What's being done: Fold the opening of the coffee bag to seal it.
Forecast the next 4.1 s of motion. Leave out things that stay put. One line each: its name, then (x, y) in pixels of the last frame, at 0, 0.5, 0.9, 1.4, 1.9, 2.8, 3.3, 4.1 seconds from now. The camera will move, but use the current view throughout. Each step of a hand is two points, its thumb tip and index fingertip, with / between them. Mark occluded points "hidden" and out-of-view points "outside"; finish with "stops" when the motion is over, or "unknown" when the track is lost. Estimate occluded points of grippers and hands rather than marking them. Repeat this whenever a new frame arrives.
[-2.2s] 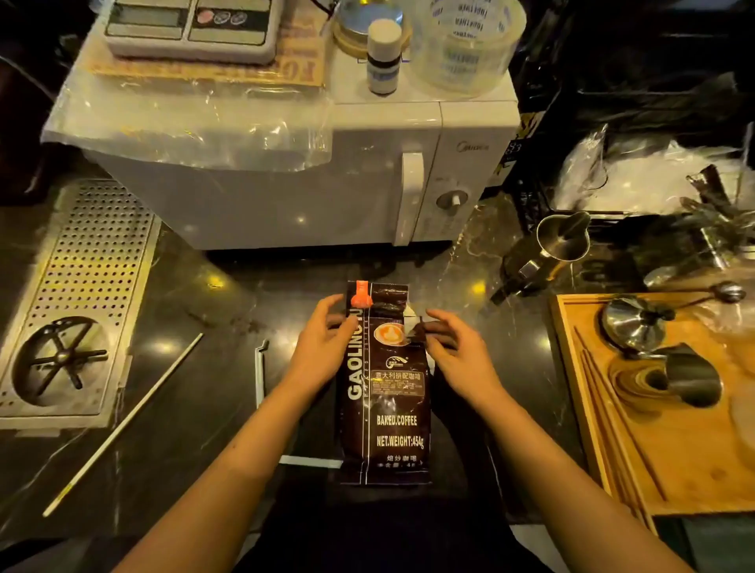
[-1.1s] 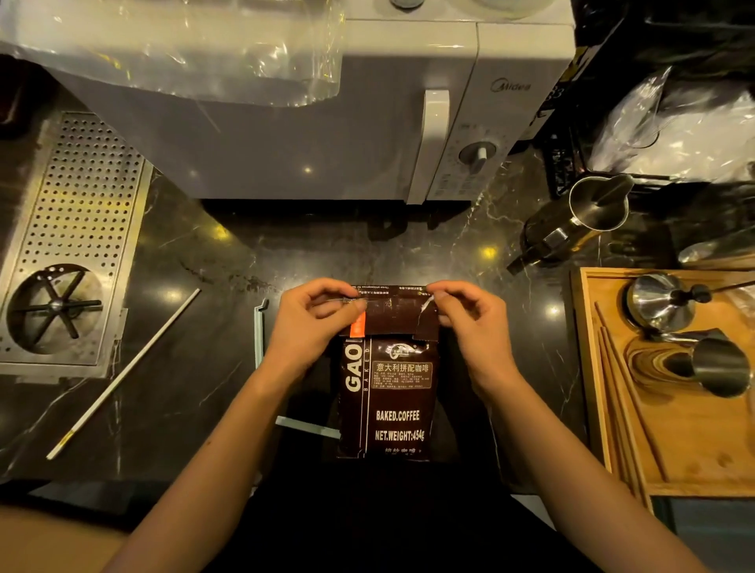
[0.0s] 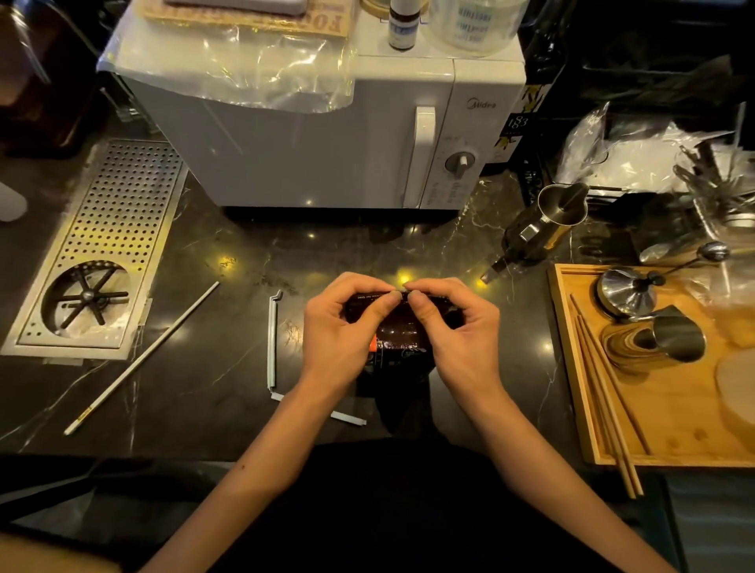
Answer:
dark brown coffee bag: (399, 343) (396, 337) (394, 328) (395, 321) (397, 319) (401, 320) (400, 325) (397, 326)
left hand: (393, 296)/(395, 289) (394, 290)/(393, 285) (387, 262)/(390, 262) (378, 248)/(385, 247) (371, 247)/(385, 247) (364, 248)/(381, 256) (391, 255)/(390, 252) (378, 252)/(387, 256)
right hand: (412, 295)/(407, 286) (408, 286)/(404, 286) (408, 258)/(404, 261) (411, 246)/(414, 249) (428, 246)/(415, 248) (436, 242)/(418, 256) (427, 250)/(416, 252) (408, 254)/(407, 256)

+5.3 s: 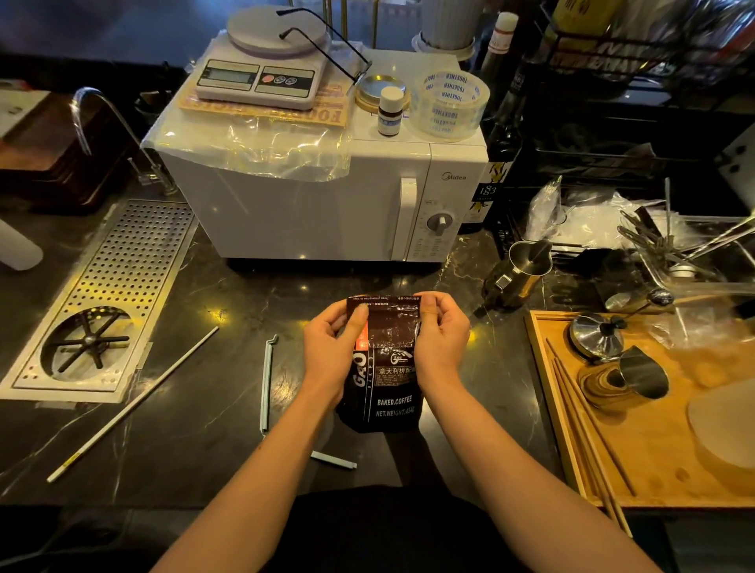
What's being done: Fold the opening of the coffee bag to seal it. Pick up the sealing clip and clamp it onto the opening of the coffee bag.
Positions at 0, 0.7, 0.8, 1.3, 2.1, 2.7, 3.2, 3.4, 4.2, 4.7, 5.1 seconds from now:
dark brown coffee bag: (385, 364) (385, 367) (384, 368) (385, 376) (204, 374) (136, 413) (205, 381) (262, 358) (370, 340) stops
light blue sealing clip: (265, 402) (265, 402) (265, 402) (265, 402) (265, 402) (262, 386) (292, 352) (346, 338) (399, 315) (379, 315) (374, 305)
left hand: (363, 309)/(370, 304) (370, 319)/(371, 311) (373, 325)/(375, 314) (371, 336)/(372, 325) (165, 360)/(148, 344) (92, 410)/(76, 396) (178, 366)/(163, 348) (241, 337)/(232, 319) (356, 305)/(356, 294) (351, 307)/(353, 292) (349, 305)/(350, 293)
right hand: (428, 294)/(414, 300) (412, 310)/(415, 321) (413, 312)/(414, 319) (408, 332)/(408, 331) (282, 351)/(286, 321) (256, 436)/(260, 415) (296, 384)/(295, 364) (347, 346)/(349, 323) (435, 304)/(430, 292) (418, 294)/(411, 285) (422, 294)/(413, 287)

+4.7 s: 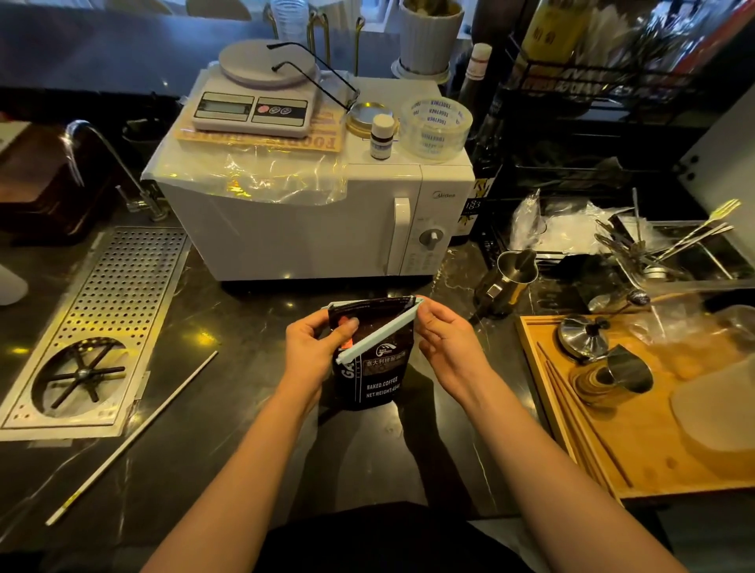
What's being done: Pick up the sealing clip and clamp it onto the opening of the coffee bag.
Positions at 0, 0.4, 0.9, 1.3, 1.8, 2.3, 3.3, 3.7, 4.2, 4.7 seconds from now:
light blue sealing clip: (382, 330) (376, 321) (366, 320) (370, 322) (370, 322) (364, 322) (359, 321) (359, 317) stops
left hand: (354, 324)/(355, 310) (352, 322)/(353, 310) (349, 320)/(353, 314) (352, 321)/(354, 315) (351, 322)/(354, 312) (354, 322)/(356, 312) (355, 331)/(309, 289) (337, 331)/(307, 294) (325, 317)/(319, 299) (324, 317)/(326, 305)
right hand: (417, 307)/(410, 300) (421, 307)/(412, 301) (409, 306)/(401, 302) (410, 310)/(400, 303) (409, 313)/(400, 305) (402, 313)/(393, 307) (399, 310)/(390, 311) stops

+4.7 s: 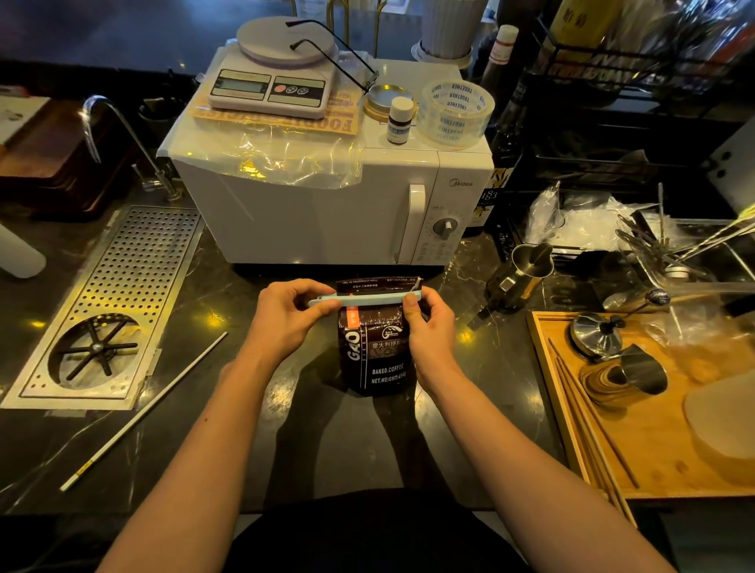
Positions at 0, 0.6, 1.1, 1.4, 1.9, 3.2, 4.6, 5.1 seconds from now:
light blue sealing clip: (367, 300) (370, 302) (364, 302) (345, 308) (344, 307) (367, 304) (377, 310) (377, 310)
left hand: (335, 303)/(336, 291) (349, 301)/(340, 293) (347, 304)/(338, 301) (343, 307)/(339, 299) (336, 308)/(336, 297) (334, 309)/(329, 298) (372, 291)/(370, 285) (374, 290)/(374, 290)
right hand: (408, 293)/(401, 299) (408, 295)/(403, 301) (384, 291)/(381, 260) (354, 311)/(353, 297) (349, 307)/(350, 294) (401, 299)/(406, 286) (390, 287)/(385, 286) (386, 289)/(382, 290)

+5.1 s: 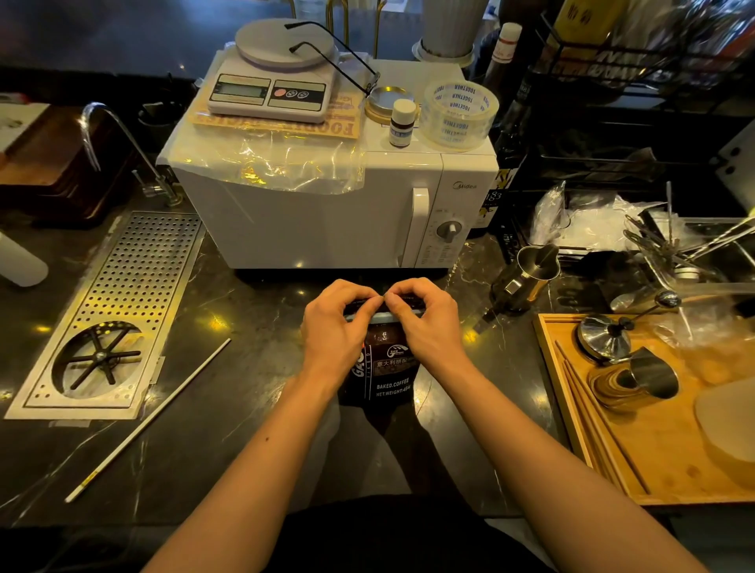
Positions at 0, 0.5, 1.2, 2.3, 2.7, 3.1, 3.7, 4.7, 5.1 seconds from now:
dark brown coffee bag: (383, 353) (381, 356) (382, 358) (385, 358) (385, 355) (385, 353) (384, 346) (381, 331) (383, 331)
light blue sealing clip: (381, 317) (380, 321) (377, 327) (378, 328) (379, 325) (375, 321) (373, 313) (371, 289) (373, 289)
left hand: (378, 297)/(378, 297) (375, 299)/(373, 298) (363, 306)/(361, 305) (346, 304)/(356, 311) (345, 303)/(354, 308) (364, 324)/(343, 290) (374, 361)/(339, 311) (372, 363)/(339, 317) (370, 365)/(339, 317)
right hand: (390, 295)/(386, 296) (390, 297)/(388, 297) (404, 301)/(406, 301) (419, 301)/(409, 302) (419, 300)/(410, 300) (416, 321)/(411, 312) (399, 346)/(422, 306) (391, 356)/(415, 312) (395, 356)/(414, 321)

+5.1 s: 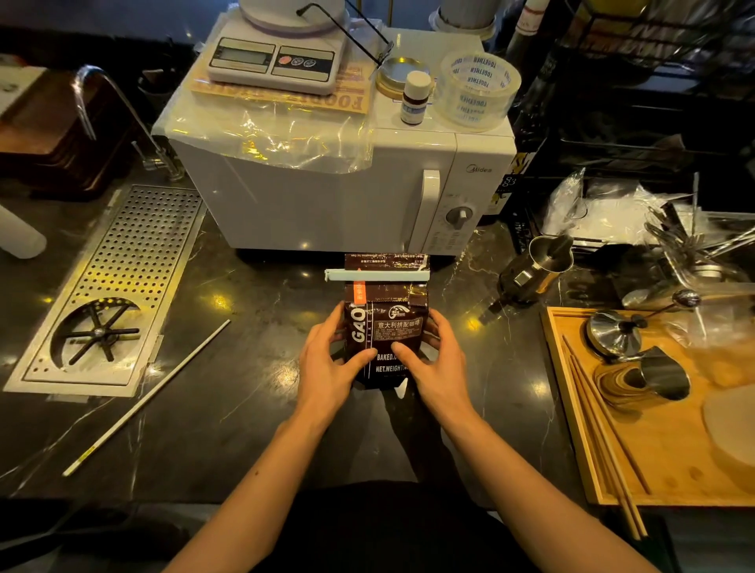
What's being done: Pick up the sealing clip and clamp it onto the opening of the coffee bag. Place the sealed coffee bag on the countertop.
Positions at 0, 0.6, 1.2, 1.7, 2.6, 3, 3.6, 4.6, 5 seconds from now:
dark brown coffee bag: (386, 319) (460, 294) (628, 331) outside hidden hidden hidden hidden hidden
light blue sealing clip: (377, 275) (455, 249) (642, 279) outside hidden hidden hidden hidden hidden
left hand: (371, 353)/(341, 303) (442, 340)/(412, 275) (579, 381)/(568, 294) (671, 539)/(708, 437) unknown
right hand: (397, 345)/(419, 310) (472, 333)/(509, 291) (622, 387)/(696, 356) outside unknown

